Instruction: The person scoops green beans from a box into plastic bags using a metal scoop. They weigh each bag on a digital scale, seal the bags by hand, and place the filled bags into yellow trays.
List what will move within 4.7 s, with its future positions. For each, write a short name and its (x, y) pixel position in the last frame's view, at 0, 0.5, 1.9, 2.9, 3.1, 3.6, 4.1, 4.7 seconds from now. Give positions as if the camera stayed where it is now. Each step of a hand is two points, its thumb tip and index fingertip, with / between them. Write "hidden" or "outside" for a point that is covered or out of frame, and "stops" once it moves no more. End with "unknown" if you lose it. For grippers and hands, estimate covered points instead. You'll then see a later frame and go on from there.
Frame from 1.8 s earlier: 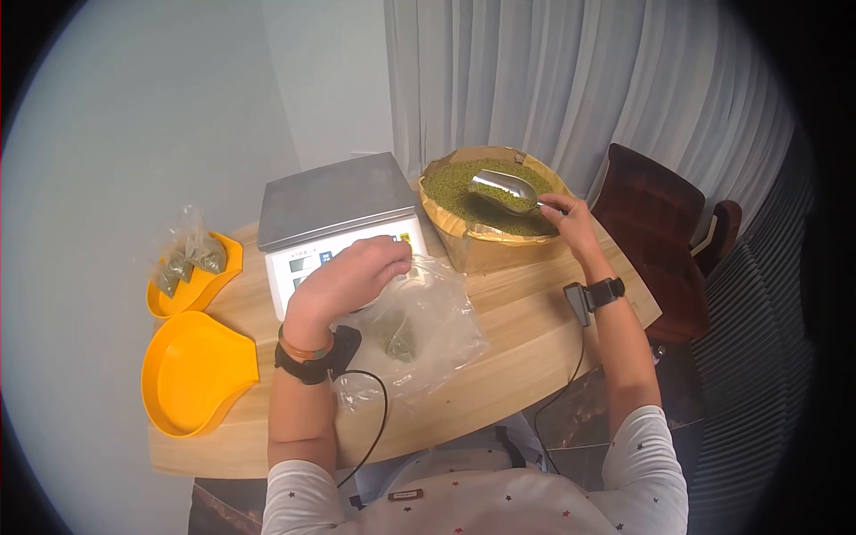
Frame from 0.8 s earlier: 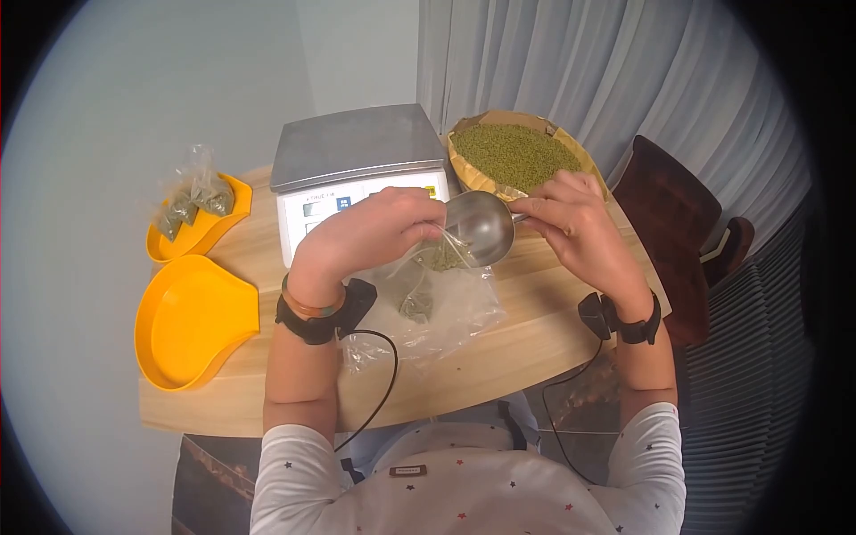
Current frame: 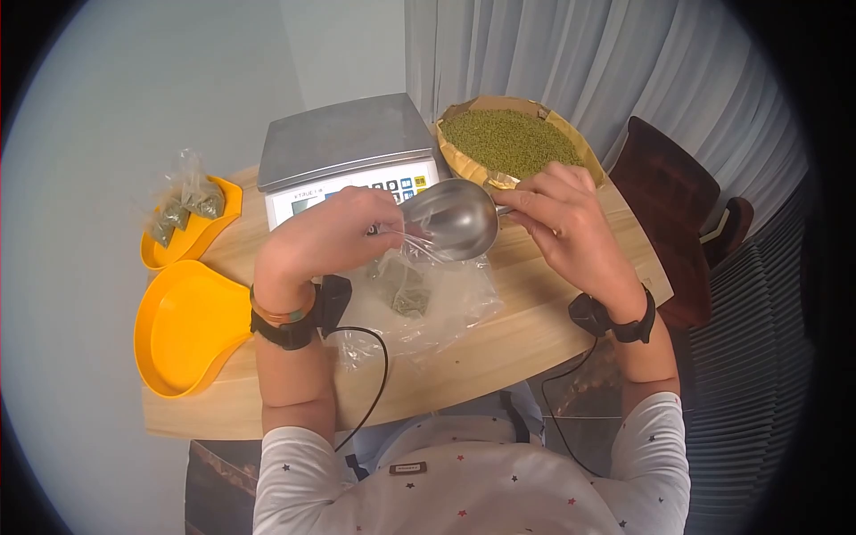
metal scoop: (455, 219) (452, 202) (523, 162) (505, 173) (479, 204) (497, 169) (513, 158) (527, 145)
left hand: (397, 241)/(393, 235) (380, 241)/(380, 236) (415, 226)/(421, 220) (421, 230)/(421, 224) (419, 234)/(419, 225) (407, 230)/(410, 221) (408, 224)/(411, 223) (405, 218)/(405, 218)
right hand: (521, 220)/(503, 199) (526, 206)/(514, 185) (547, 166)/(544, 159) (560, 178)/(553, 165) (539, 197)/(529, 181) (555, 168)/(545, 154) (540, 162)/(531, 154) (558, 164)/(556, 154)

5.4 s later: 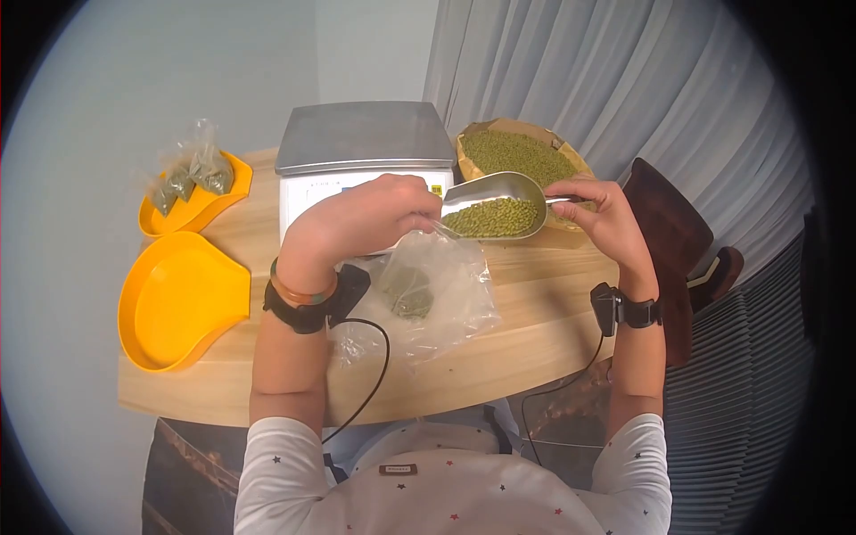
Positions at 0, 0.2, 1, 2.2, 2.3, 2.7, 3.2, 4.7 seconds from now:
metal scoop: (495, 207) (480, 221) (526, 185) (526, 176) (510, 186) (470, 219) (551, 172) (548, 195)
clear plastic bag: (412, 278) (413, 277) (413, 278) (415, 277) (415, 278) (418, 279) (428, 259) (352, 118)
left hand: (433, 226)/(428, 220) (432, 229)/(427, 224) (428, 227)/(423, 230) (428, 222)/(425, 225) (428, 223)/(425, 224) (427, 232)/(423, 227) (442, 205)/(440, 199) (362, 161)/(350, 156)
right hand: (555, 208)/(548, 192) (539, 217)/(530, 202) (555, 191)/(550, 182) (569, 194)/(564, 182) (562, 198)/(555, 186) (529, 219)/(519, 205) (595, 190)/(586, 176) (439, 253)/(434, 240)

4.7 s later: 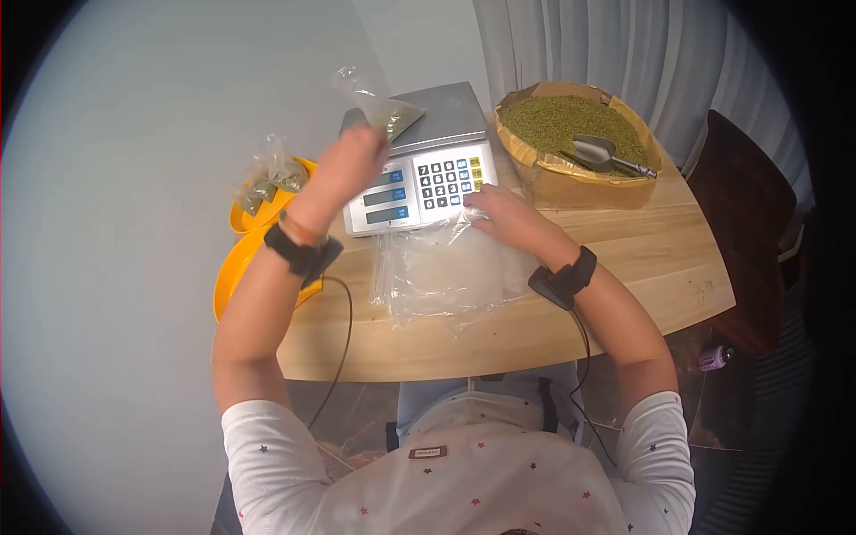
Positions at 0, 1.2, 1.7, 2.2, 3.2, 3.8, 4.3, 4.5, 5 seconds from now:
clear plastic bag: (387, 112) (387, 112) (388, 114) (388, 115) (237, 206) (246, 204) stops
clear plastic bag: (452, 274) (466, 272) (478, 294) (481, 293) (489, 292) (478, 285) (456, 214) (482, 218) (503, 230)
left hand: (386, 149)/(378, 146) (462, 208)/(460, 208) (385, 96)/(361, 108) (379, 95)/(379, 108) (229, 203)/(235, 206) (235, 208)/(229, 208) (412, 149)/(418, 136) (466, 164)/(467, 153) (479, 175)/(475, 173)
right hand: (478, 221)/(472, 209) (478, 221)/(484, 223) (478, 247)/(493, 250) (478, 250)/(488, 251) (480, 248)/(490, 250) (480, 234)/(487, 235) (475, 172)/(479, 171) (491, 164)/(495, 161) (625, 155)/(632, 148)

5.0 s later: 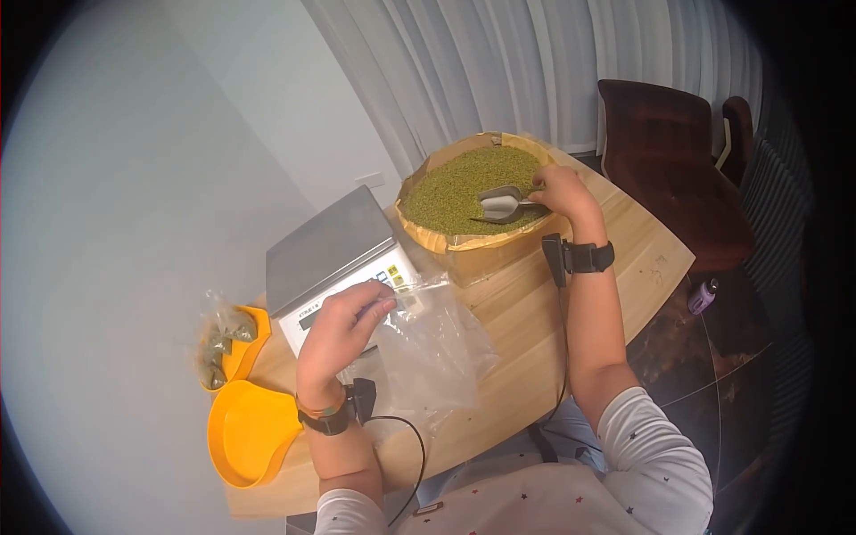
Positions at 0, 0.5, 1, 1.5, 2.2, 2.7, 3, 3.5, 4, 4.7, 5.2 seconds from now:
metal scoop: (503, 203) (485, 203) (495, 183) (453, 199) (427, 272) (483, 181) (470, 211) (483, 183) (457, 198) (428, 256) (479, 202)
clear plastic bag: (431, 342) (422, 342) (415, 317) (410, 341) (413, 353) (407, 341) (412, 347) (416, 345) (409, 340) (409, 345) (414, 340)
left hand: (390, 302)/(387, 300) (388, 304)/(383, 301) (377, 293)/(373, 289) (385, 307)/(380, 303) (389, 311)/(388, 304) (379, 302)/(373, 299) stops
right hand: (530, 195)/(534, 183) (512, 201)/(506, 197) (524, 187)/(524, 179) (493, 195)/(489, 187) (456, 251)/(445, 237) (522, 176)/(507, 169) (499, 207)/(487, 201) (516, 190)/(513, 182) (499, 194)/(491, 185) (464, 232)/(448, 221) (516, 191)/(497, 186)

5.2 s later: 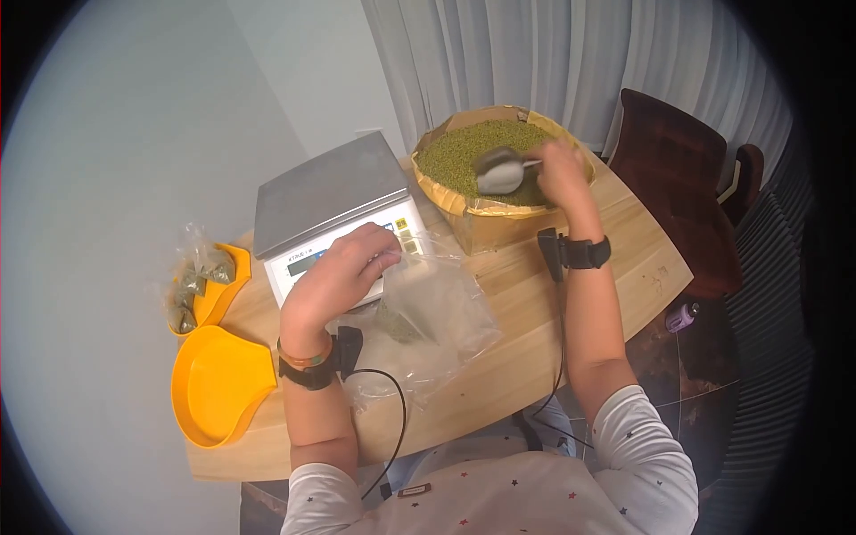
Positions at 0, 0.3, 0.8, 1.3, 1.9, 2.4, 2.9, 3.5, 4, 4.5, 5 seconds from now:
metal scoop: (500, 171) (486, 180) (496, 157) (484, 162) (446, 231) (504, 149) (487, 180) (494, 158) (470, 187) (444, 229) (457, 188)
right hand: (544, 169)/(525, 159) (523, 180)/(510, 170) (531, 170)/(529, 161) (536, 167)/(528, 156) (499, 207)/(485, 197) (553, 155)/(538, 143) (524, 183)/(507, 173) (534, 168)/(529, 157) (528, 177)/(514, 165) (498, 204)/(481, 194) (509, 178)/(500, 166)

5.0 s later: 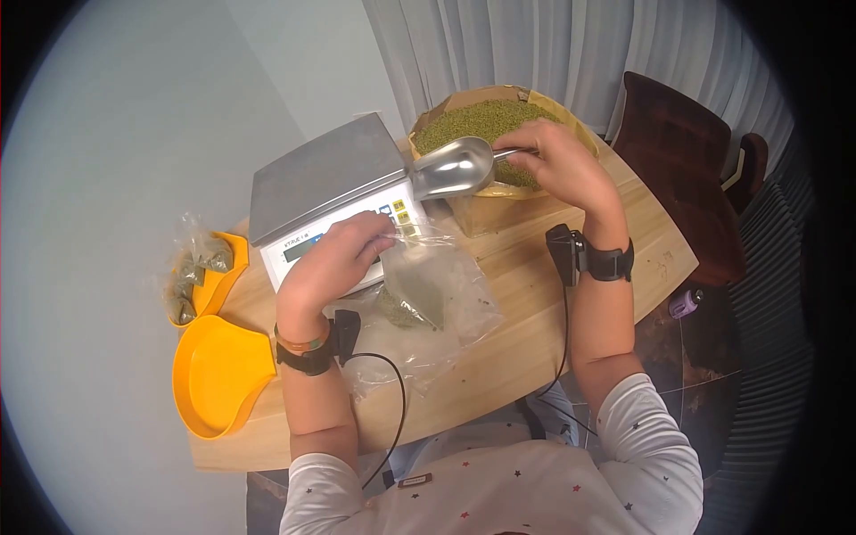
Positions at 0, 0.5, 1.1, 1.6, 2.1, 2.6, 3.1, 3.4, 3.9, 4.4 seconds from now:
metal scoop: (455, 167) (495, 155) (490, 133) (493, 122) (456, 189) (433, 222) (495, 133) (487, 159) (492, 134) (486, 135)
right hand: (509, 157)/(500, 144) (534, 148)/(518, 140) (526, 147)/(520, 136) (541, 137)/(532, 125) (517, 168)/(497, 157) (487, 197)/(468, 190) (543, 134)/(531, 121) (523, 156)/(512, 148) (529, 149)/(526, 137) (535, 146)/(526, 134)

